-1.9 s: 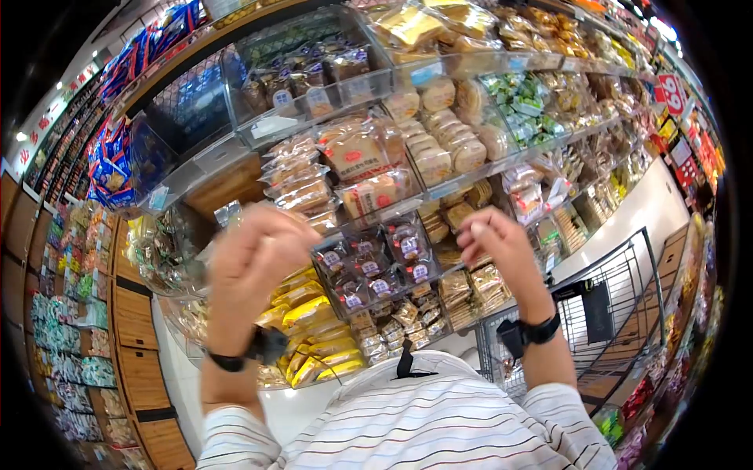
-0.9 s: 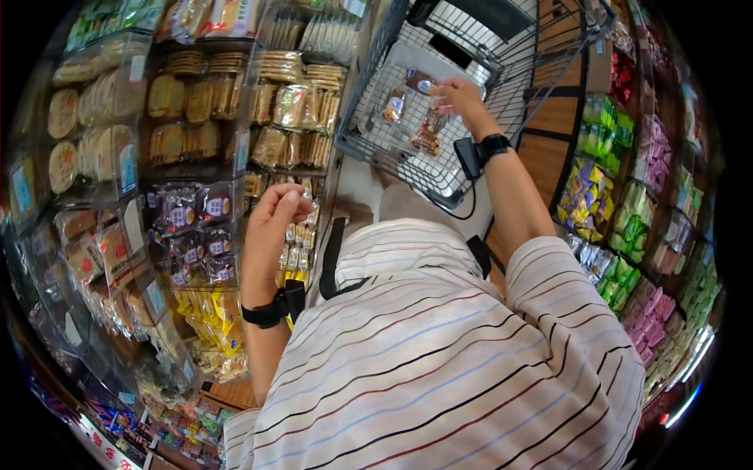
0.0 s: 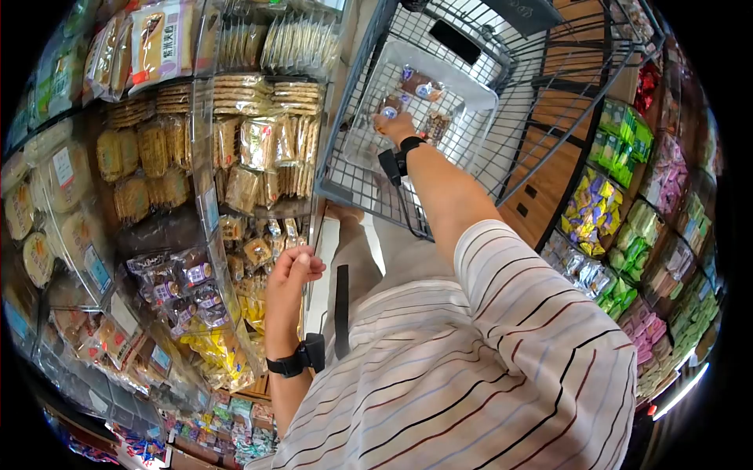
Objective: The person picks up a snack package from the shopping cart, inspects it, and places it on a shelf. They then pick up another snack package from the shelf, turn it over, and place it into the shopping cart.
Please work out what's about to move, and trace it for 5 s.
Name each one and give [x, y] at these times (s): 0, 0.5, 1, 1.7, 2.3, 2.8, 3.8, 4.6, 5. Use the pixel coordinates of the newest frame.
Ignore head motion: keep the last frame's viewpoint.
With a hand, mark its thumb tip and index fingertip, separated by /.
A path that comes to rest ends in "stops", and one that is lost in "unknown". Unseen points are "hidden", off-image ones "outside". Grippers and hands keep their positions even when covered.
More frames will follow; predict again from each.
walnut date cake in clear wrapper with blue-white label: [389, 108] [393, 123] [244, 251] [222, 407] [306, 372] [229, 401] hidden [79, 393] [75, 386]
left hand: [303, 256]/[311, 252] [300, 260]/[308, 256] [292, 327]/[224, 264] [237, 405]/[216, 370] [300, 382]/[282, 320] [242, 405]/[221, 355] [217, 416]/[209, 397] [211, 412]/[205, 393] [211, 408]/[205, 389]
right hand: [372, 117]/[398, 123] [387, 117]/[389, 128] [260, 275]/[264, 213] [194, 420]/[190, 396] [341, 362]/[338, 325] [201, 415]/[197, 377] unknown

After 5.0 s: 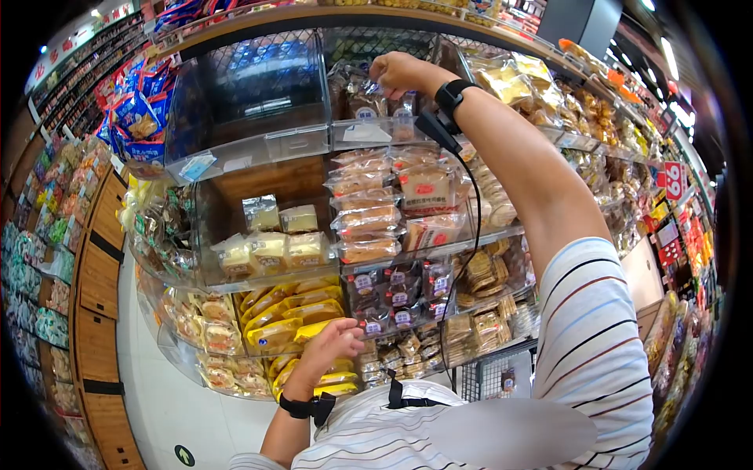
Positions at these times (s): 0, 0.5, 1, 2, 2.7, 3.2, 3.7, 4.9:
walnut date cake in clear wrapper with blue-white label: [366, 99] [366, 101] [359, 102] [351, 103] [379, 113] stops
walnut date cake in clear wrapper with blue-white label: [508, 382] [508, 382] [508, 382] [508, 382] [508, 382] [508, 382] [508, 382] [537, 379]
left hand: [349, 335]/[356, 324] [360, 340]/[364, 330] [368, 343]/[376, 335] [360, 342]/[365, 336] [375, 353]/[377, 346] [460, 369]/[457, 368] [511, 376]/[505, 378] [535, 353]/[530, 353]
right hand: [383, 81]/[374, 79] [388, 77]/[377, 67] [368, 87]/[358, 81] [365, 80]/[356, 83] [447, 101]/[430, 95] [591, 319]/[585, 312] [524, 387]/[520, 386] [549, 384]/[546, 386]

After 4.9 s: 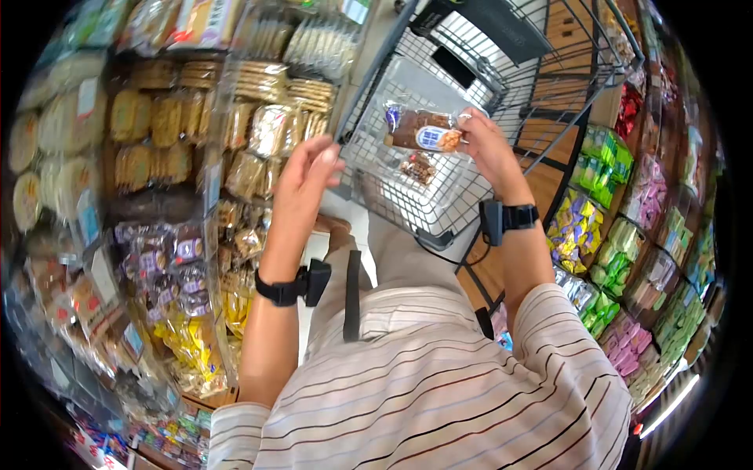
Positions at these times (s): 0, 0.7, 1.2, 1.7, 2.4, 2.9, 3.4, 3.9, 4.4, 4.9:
walnut date cake in clear wrapper with blue-white label: [424, 130] [185, 311] [154, 363] [145, 370] [99, 416] hidden [33, 339] [33, 338] [34, 337] [36, 344]
left hand: [329, 153]/[334, 141] [138, 345]/[144, 340] [131, 395]/[138, 392] [135, 403]/[135, 393] [107, 460]/[95, 439] unknown
right hand: [459, 118]/[458, 124] [169, 289]/[186, 288] [126, 364]/[141, 360] [119, 387]/[129, 382] [98, 434]/[102, 429] unknown

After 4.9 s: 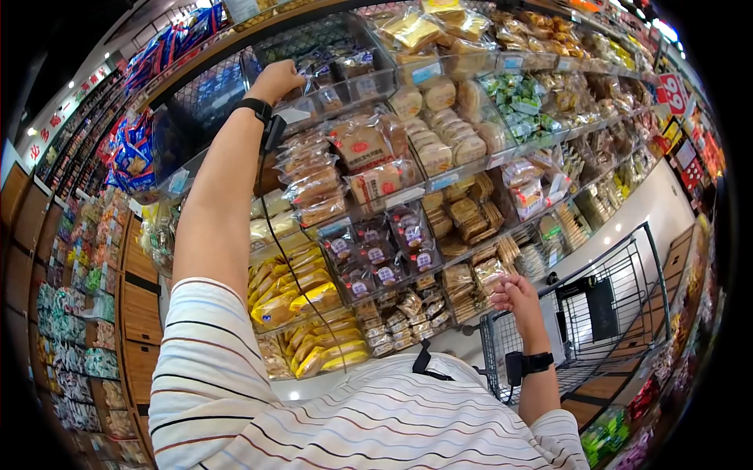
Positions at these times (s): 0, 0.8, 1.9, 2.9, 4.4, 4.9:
small dark brown walnut cake packet: hidden hidden [527, 354] [535, 344] [369, 208] [353, 173]
left hand: [303, 79]/[293, 77] [290, 27]/[283, 32] [511, 315]/[505, 319] [498, 322]/[492, 326] [334, 189]/[358, 190] [319, 159]/[327, 162]
right hand: [508, 283]/[503, 281] [508, 288]/[504, 287] [542, 341]/[538, 346] [540, 338]/[533, 342] [384, 192]/[381, 193] [362, 151]/[360, 154]

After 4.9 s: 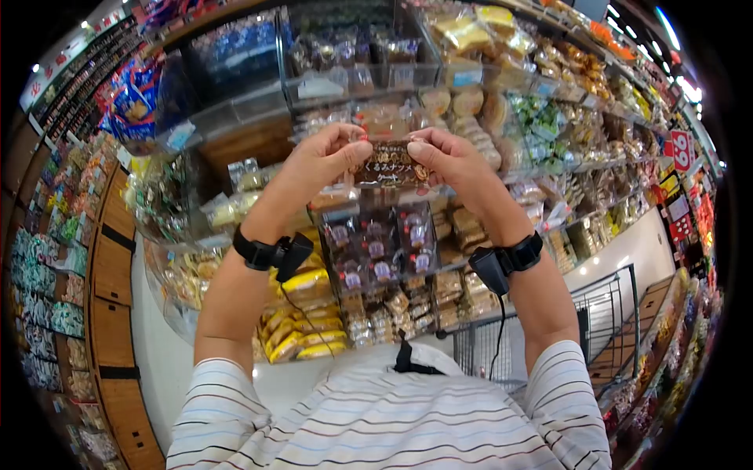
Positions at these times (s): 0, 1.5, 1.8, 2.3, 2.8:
small dark brown walnut cake packet: [392, 164] [361, 30] [358, 30] [378, 26] hidden
left hand: [363, 141]/[367, 147] [342, 25]/[335, 22] [339, 25]/[336, 19] outside [492, 278]/[484, 292]
right hand: [413, 144]/[403, 146] [470, 166]/[462, 160] [478, 186]/[469, 181] [524, 251]/[516, 245] [542, 329]/[537, 328]

